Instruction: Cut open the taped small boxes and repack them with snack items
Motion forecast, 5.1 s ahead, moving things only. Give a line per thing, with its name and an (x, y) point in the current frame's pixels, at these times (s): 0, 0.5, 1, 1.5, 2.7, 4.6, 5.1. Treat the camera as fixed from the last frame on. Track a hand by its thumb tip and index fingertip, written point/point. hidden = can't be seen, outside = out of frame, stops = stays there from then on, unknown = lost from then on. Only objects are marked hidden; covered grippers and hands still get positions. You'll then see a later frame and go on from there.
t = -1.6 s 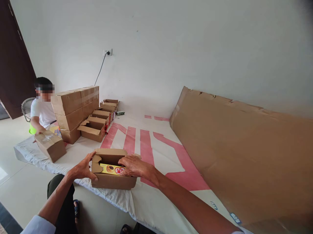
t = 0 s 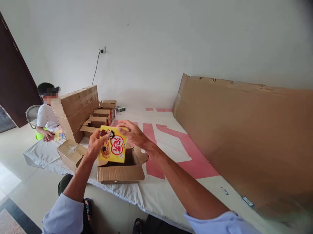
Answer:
small cardboard box: (121, 169) (121, 169) (121, 169) (121, 169) (121, 169) (85, 126) (95, 130)
yellow snack box: (113, 145) (111, 141) (111, 141) (111, 141) (114, 141) (106, 144) (106, 136)
left hand: (111, 135)/(108, 132) (104, 145)/(100, 141) (105, 147)/(101, 143) (105, 147)/(101, 143) (106, 151)/(102, 143) (71, 134)/(70, 134) (77, 136)/(79, 137)
right hand: (116, 131)/(116, 125) (120, 143)/(119, 140) (120, 142)/(118, 139) (120, 142)/(118, 139) (123, 142)/(122, 139) (110, 151)/(112, 145) (105, 143)/(106, 141)

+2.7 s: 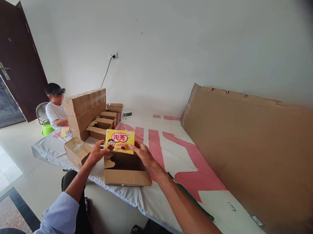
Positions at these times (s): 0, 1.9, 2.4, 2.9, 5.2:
small cardboard box: (127, 170) (94, 124) (103, 129) (104, 137) (104, 130)
yellow snack box: (120, 141) (111, 145) (111, 137) hidden hidden
small cardboard box: (78, 151) (78, 151) (78, 151) (78, 151) (106, 162)
green utility knife: (188, 196) (188, 196) (188, 196) (188, 196) (178, 181)
left hand: (111, 150)/(108, 142) (79, 131)/(78, 130) (85, 133)/(86, 134) (90, 141)/(94, 139) (90, 159)/(89, 154)
right hand: (129, 144)/(128, 141) (115, 151)/(116, 146) (110, 143)/(111, 141) (109, 137)/(110, 135) (177, 185)/(177, 186)

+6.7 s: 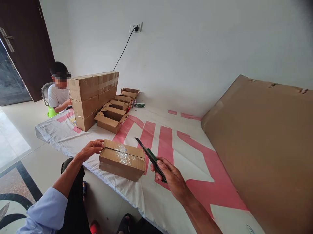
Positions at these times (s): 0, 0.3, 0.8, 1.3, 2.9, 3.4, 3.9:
green utility knife: (153, 160) (150, 159) (140, 155) (136, 152) hidden (196, 166) hidden
left hand: (104, 150)/(104, 149) (104, 150)/(106, 149) (106, 154)/(108, 151) (109, 154)/(110, 152) (110, 157)/(115, 150) (112, 157)/(117, 148) (108, 170)/(113, 140)
right hand: (157, 159)/(152, 163) (154, 157)/(150, 160) (146, 155)/(144, 160) (139, 151)/(144, 159) unknown

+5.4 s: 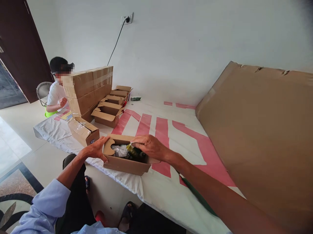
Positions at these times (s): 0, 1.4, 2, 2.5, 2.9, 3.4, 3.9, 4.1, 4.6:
small cardboard box: (126, 157) (127, 155) (127, 155) (127, 155) (127, 155) (127, 155) (129, 155) (130, 156) (110, 136)
green and clear snack bag: (129, 152) (118, 118) (119, 118) (134, 118) (134, 117) (141, 115) (152, 111) (152, 120) (110, 120)
small cardboard box: (84, 131) (84, 131) (84, 131) (77, 135) (75, 136) (71, 138) (72, 134) stops
left hand: (108, 164)/(112, 137) (119, 131)/(115, 126) (118, 131)/(117, 127) (89, 135)/(92, 137) (86, 137)/(88, 139) (85, 137)/(87, 140) (125, 172)/(126, 163) (117, 164)/(122, 165) (97, 140)/(103, 141)
right hand: (132, 140)/(133, 147) (124, 128)/(123, 128) (124, 131)/(122, 128) (140, 129)/(138, 125) (141, 129)/(138, 125) (149, 127)/(146, 124) (156, 124)/(156, 121) (157, 129)/(159, 127) (114, 126)/(113, 125)

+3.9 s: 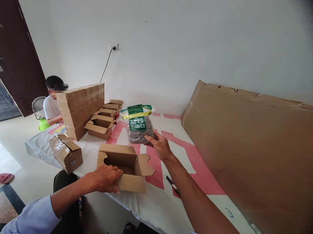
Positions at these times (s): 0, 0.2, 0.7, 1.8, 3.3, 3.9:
small cardboard box: (122, 168) (123, 170) (103, 148) (100, 132) (92, 133) (92, 133)
green and clear snack bag: (139, 124) (140, 132) (103, 132) hidden (108, 134) (108, 134)
small cardboard box: (66, 153) (66, 153) (66, 153) (66, 153) (71, 152) (117, 170)
left hand: (118, 187)/(119, 177) (110, 178)/(115, 179) (90, 153)/(96, 155) (97, 136)/(98, 136) (68, 157)/(76, 141) (92, 155)/(93, 150)
right hand: (144, 136)/(144, 133) (146, 141)/(148, 139) (107, 139)/(107, 137) (115, 139)/(115, 135) unknown

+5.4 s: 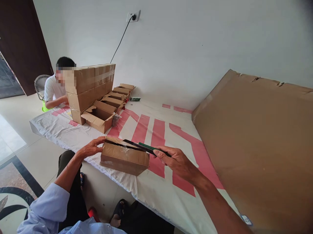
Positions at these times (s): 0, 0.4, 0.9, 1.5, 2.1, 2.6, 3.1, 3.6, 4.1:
green utility knife: (148, 148) (135, 140) (153, 143) (146, 137) (145, 141) (163, 145) (184, 158) (212, 206) (212, 206)
left hand: (110, 152)/(116, 141) (110, 151)/(116, 141) (110, 151)/(116, 140) (109, 152)/(116, 141) (110, 151)/(116, 141) (108, 152)/(113, 138) (107, 153)/(112, 137) (109, 161)/(113, 132) (114, 159)/(114, 139)
right hand: (152, 149)/(154, 158) (135, 140)/(138, 147) (153, 141)/(152, 148) (145, 137)/(144, 142) (145, 142)/(146, 148) (163, 144)/(166, 150) (186, 165)/(182, 163) (168, 172)/(172, 165) (134, 156)/(144, 145)

